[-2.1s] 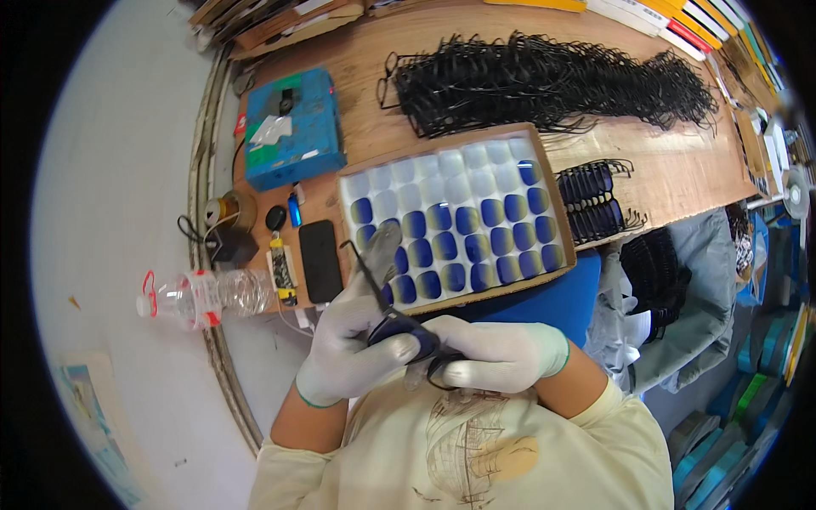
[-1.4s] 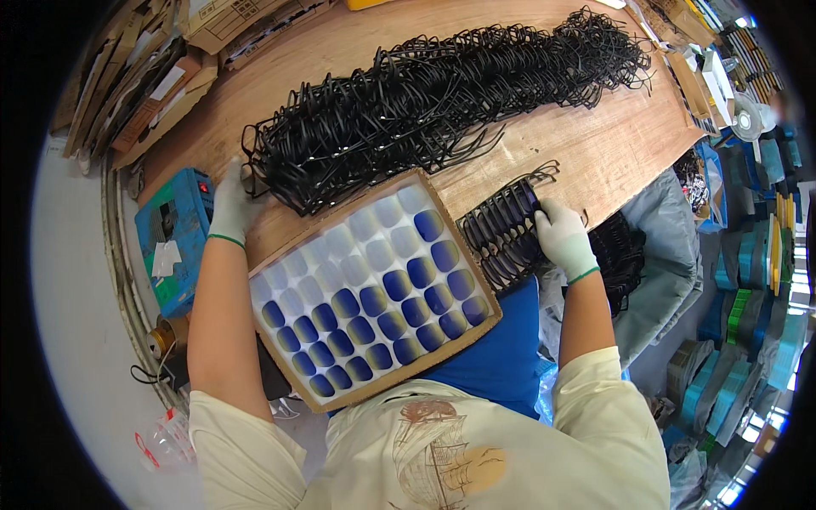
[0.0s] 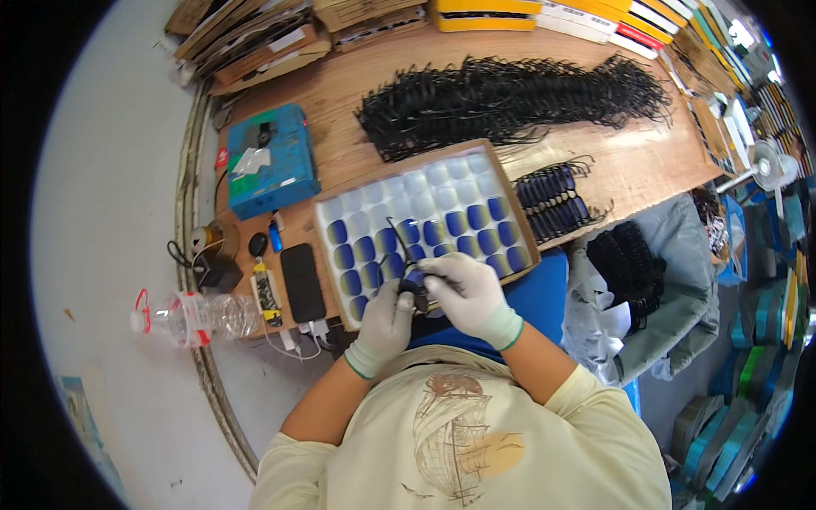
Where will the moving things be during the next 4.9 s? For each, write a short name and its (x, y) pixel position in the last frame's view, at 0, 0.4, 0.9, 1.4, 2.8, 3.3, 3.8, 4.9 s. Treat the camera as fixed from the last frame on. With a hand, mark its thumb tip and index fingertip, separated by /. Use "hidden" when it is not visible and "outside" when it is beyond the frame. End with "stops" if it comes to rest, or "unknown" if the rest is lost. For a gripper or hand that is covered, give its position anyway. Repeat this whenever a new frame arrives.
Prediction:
black glasses frame: (413, 286) (396, 310) (388, 309) (387, 314) (371, 303) (372, 306) (405, 297) (434, 276)
blue tinted lens: (418, 277) (409, 300) (406, 300) (414, 310) (380, 304) (377, 304) (414, 297) (442, 300)
left hand: (410, 293)/(409, 288) (403, 321)/(408, 313) (397, 323)/(397, 313) (407, 328)/(405, 315) (373, 301)/(379, 301) (376, 313)/(381, 309) (405, 315)/(407, 294) (345, 235)/(324, 225)
right hand: (433, 282)/(427, 267) (428, 301)/(422, 305) (425, 304)/(430, 309) (431, 324)/(439, 316) (394, 317)/(400, 313) (396, 321)/(402, 322) (429, 318)/(434, 311) (448, 313)/(432, 270)

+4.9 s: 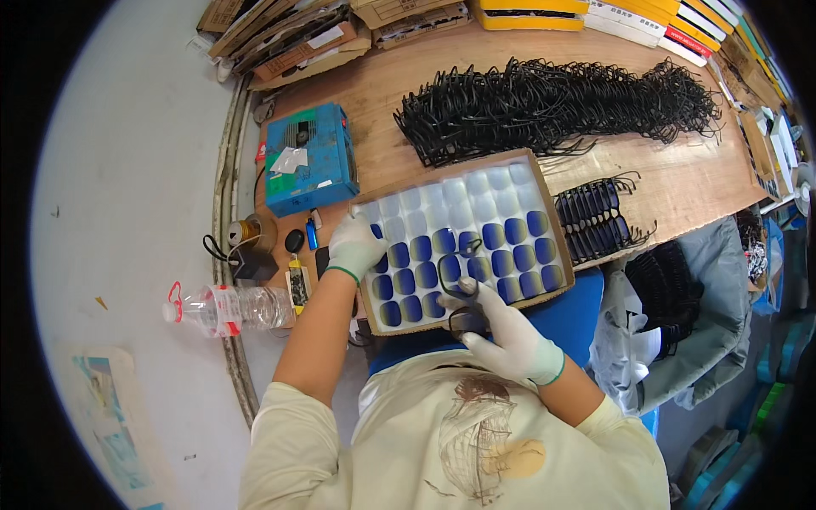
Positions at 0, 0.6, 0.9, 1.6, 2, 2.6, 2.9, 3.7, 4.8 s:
black glasses frame: (459, 300) (441, 318) (439, 310) (447, 307) (449, 321) (613, 220) (612, 214) stops
black glasses frame: hidden hidden hidden hidden hidden hidden (402, 123) (410, 209) (433, 313)
blue tinted lens: (375, 232) (421, 313) (429, 310) (438, 305) (457, 312) hidden hidden hidden hidden
blue tinted lens: (469, 242) (469, 242) (469, 242) (469, 242) (469, 242) (469, 242) (469, 242) (467, 243) (433, 309)
left hand: (382, 239)/(361, 226) (421, 316)/(430, 303) (425, 317)/(433, 304) (432, 323)/(426, 316) (441, 332)/(450, 307) (452, 232)/(443, 219) (411, 131)/(412, 140) (416, 217)/(413, 212) (426, 325)/(432, 319)
right hand: (472, 333)/(461, 288) (448, 333)/(438, 327) (448, 326)/(439, 324) (448, 327)/(450, 320) (477, 340)/(459, 324) (616, 214)/(616, 217) (613, 211)/(616, 208) (477, 251)/(485, 233) (452, 314)/(453, 308)

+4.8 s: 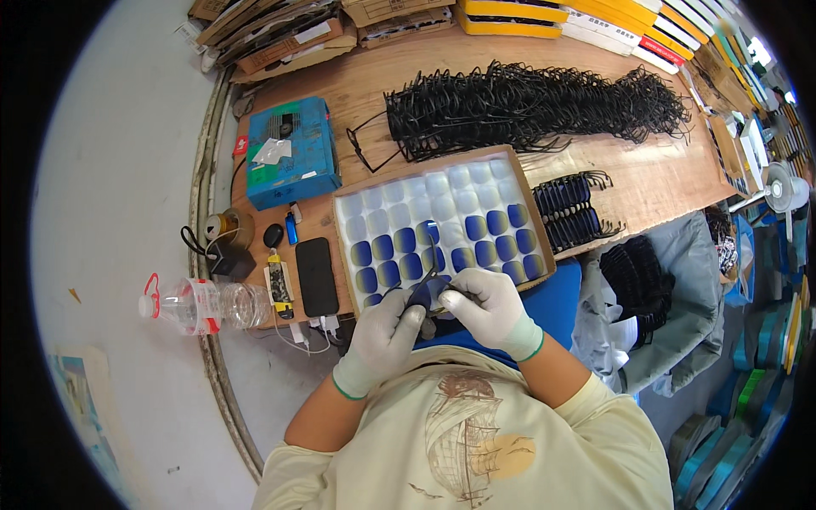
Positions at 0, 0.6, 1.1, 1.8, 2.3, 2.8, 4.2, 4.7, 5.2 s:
black glasses frame: (426, 298) (448, 316) (471, 311) (472, 268) (439, 296) (444, 314) (570, 216) (593, 204) (593, 204)
black glasses frame: (360, 149) (360, 149) (360, 149) (360, 149) (360, 149) (360, 149) (360, 149) (354, 146) (351, 215)
blue tinted lens: (428, 292) (449, 314) (478, 309) hidden hidden hidden hidden hidden hidden
blue tinted lens: (427, 233) (427, 233) (427, 233) (443, 258) (435, 289) (445, 313) hidden hidden hidden
left hand: (420, 309)/(424, 305) (444, 331)/(442, 309) (440, 286)/(437, 272) (433, 265)/(429, 261) (424, 301)/(426, 293) (430, 329)/(433, 313) (419, 223)/(399, 205) (359, 141)/(352, 139) (360, 217)/(344, 198)
right hand: (445, 297)/(445, 293) (458, 328)/(466, 325) (473, 323)/(475, 306) (476, 293)/(475, 257) (454, 310)/(440, 309) (462, 324)/(450, 327) (559, 225)/(559, 220) (568, 198)/(569, 191) (475, 235)/(483, 220)

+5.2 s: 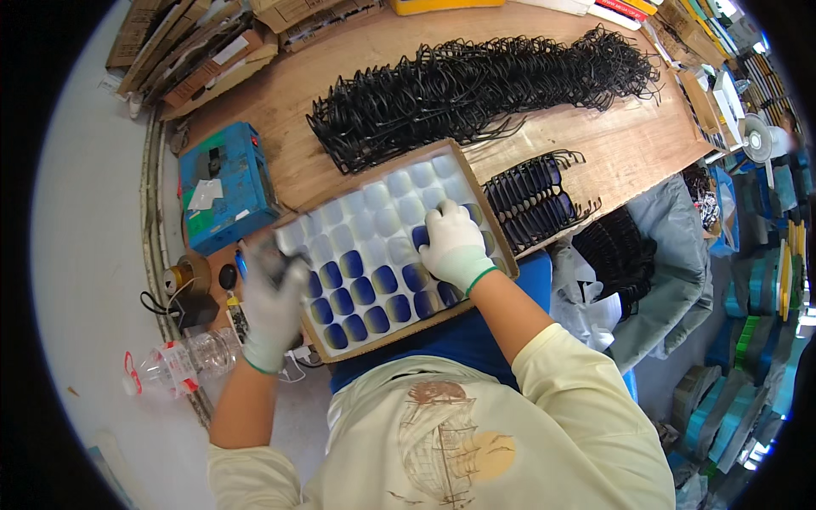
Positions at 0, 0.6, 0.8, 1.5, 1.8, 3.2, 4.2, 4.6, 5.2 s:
black glasses frame: (283, 261) (372, 322) (372, 334) (374, 323) (384, 329) (380, 330) (577, 173) (568, 188) (568, 188)
black glasses frame: hidden hidden hidden hidden hidden hidden (315, 131) (291, 158) (359, 317)
blue tinted lens: (422, 237) (377, 315) (374, 325) (375, 318) hidden hidden hidden hidden hidden
blue tinted lens: (351, 264) (351, 264) (351, 264) (351, 264) (351, 264) (384, 315) hidden hidden hidden
left hand: (293, 261)/(275, 241) (370, 332)/(377, 322) (363, 343)/(375, 336) (372, 335)/(368, 319) (383, 347)/(379, 323) (375, 334)/(376, 327) (311, 141)/(305, 135) (292, 145)/(291, 144) (363, 338)/(365, 324)
right hand: (427, 244)/(434, 226) (398, 310)/(394, 296) (391, 318)/(388, 319) (390, 331)/(401, 331) (394, 332)/(393, 300) (404, 335)/(400, 332) (573, 176)/(575, 172) (464, 235)/(466, 224) (455, 245)/(461, 232)

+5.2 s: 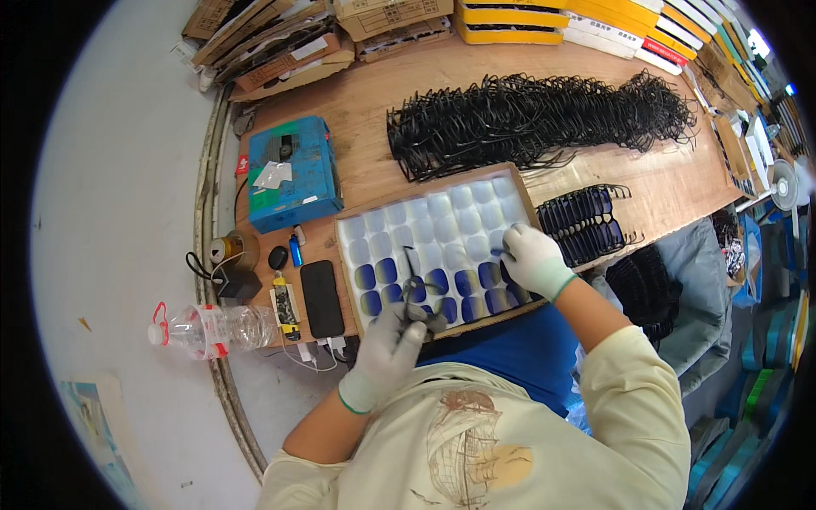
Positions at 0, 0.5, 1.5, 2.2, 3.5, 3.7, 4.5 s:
black glasses frame: (416, 306) (438, 317) (445, 337) (463, 350) (443, 318) (439, 306) (460, 281)
blue tinted lens: (502, 251) (438, 313) (449, 337) hidden hidden hidden hidden
blue tinted lens: (385, 270) (385, 270) (385, 270) (396, 273) (433, 311) (417, 294) (429, 279)
left hand: (418, 325)/(418, 314) (433, 329)/(439, 322) (437, 355)/(434, 340) (419, 292)/(415, 278) (426, 321)/(428, 312) (423, 309)/(417, 308) (454, 298)/(446, 283)
right hand: (504, 258)/(510, 247) (461, 316)/(457, 301) (461, 348)/(460, 341) (470, 352)/(475, 340) (463, 335)/(451, 326) (457, 326)/(450, 316) (475, 303)/(469, 297)

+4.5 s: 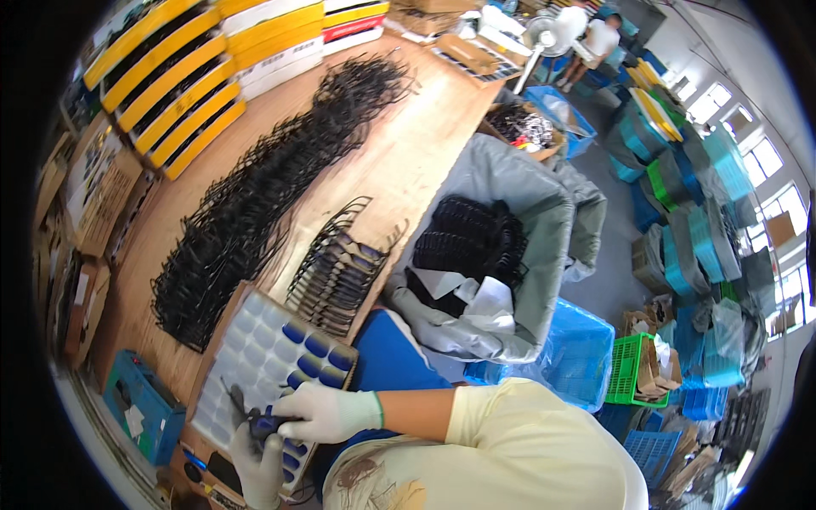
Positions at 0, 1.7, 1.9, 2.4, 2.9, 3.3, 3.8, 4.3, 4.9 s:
black glasses frame: (264, 425) (290, 433) (289, 434) (288, 414) (319, 329) (365, 236) stops
black glasses frame: hidden hidden hidden hidden hidden hidden (172, 339) (214, 408) (292, 437)
blue tinted lens: (264, 423) (296, 442) (296, 443) (293, 421) hidden hidden hidden hidden hidden
blue tinted lens: (294, 331) (294, 331) (294, 331) (294, 331) (294, 331) (294, 331) (294, 331) (293, 369) (295, 435)
left hand: (275, 436)/(268, 424) (298, 449)/(293, 425) (295, 446)/(294, 428) (290, 438)/(291, 427) (273, 437)/(271, 429) (238, 389)/(238, 385) (179, 332)/(178, 330) (213, 414)/(211, 404) (294, 450)/(294, 440)
right hand: (289, 431)/(286, 425) (316, 444)/(315, 432) (318, 445)/(318, 436) (318, 424)/(306, 416) (331, 327)/(325, 318) (361, 222)/(372, 230) (303, 330)/(299, 315) (302, 335)/(302, 333) (320, 430)/(306, 414)

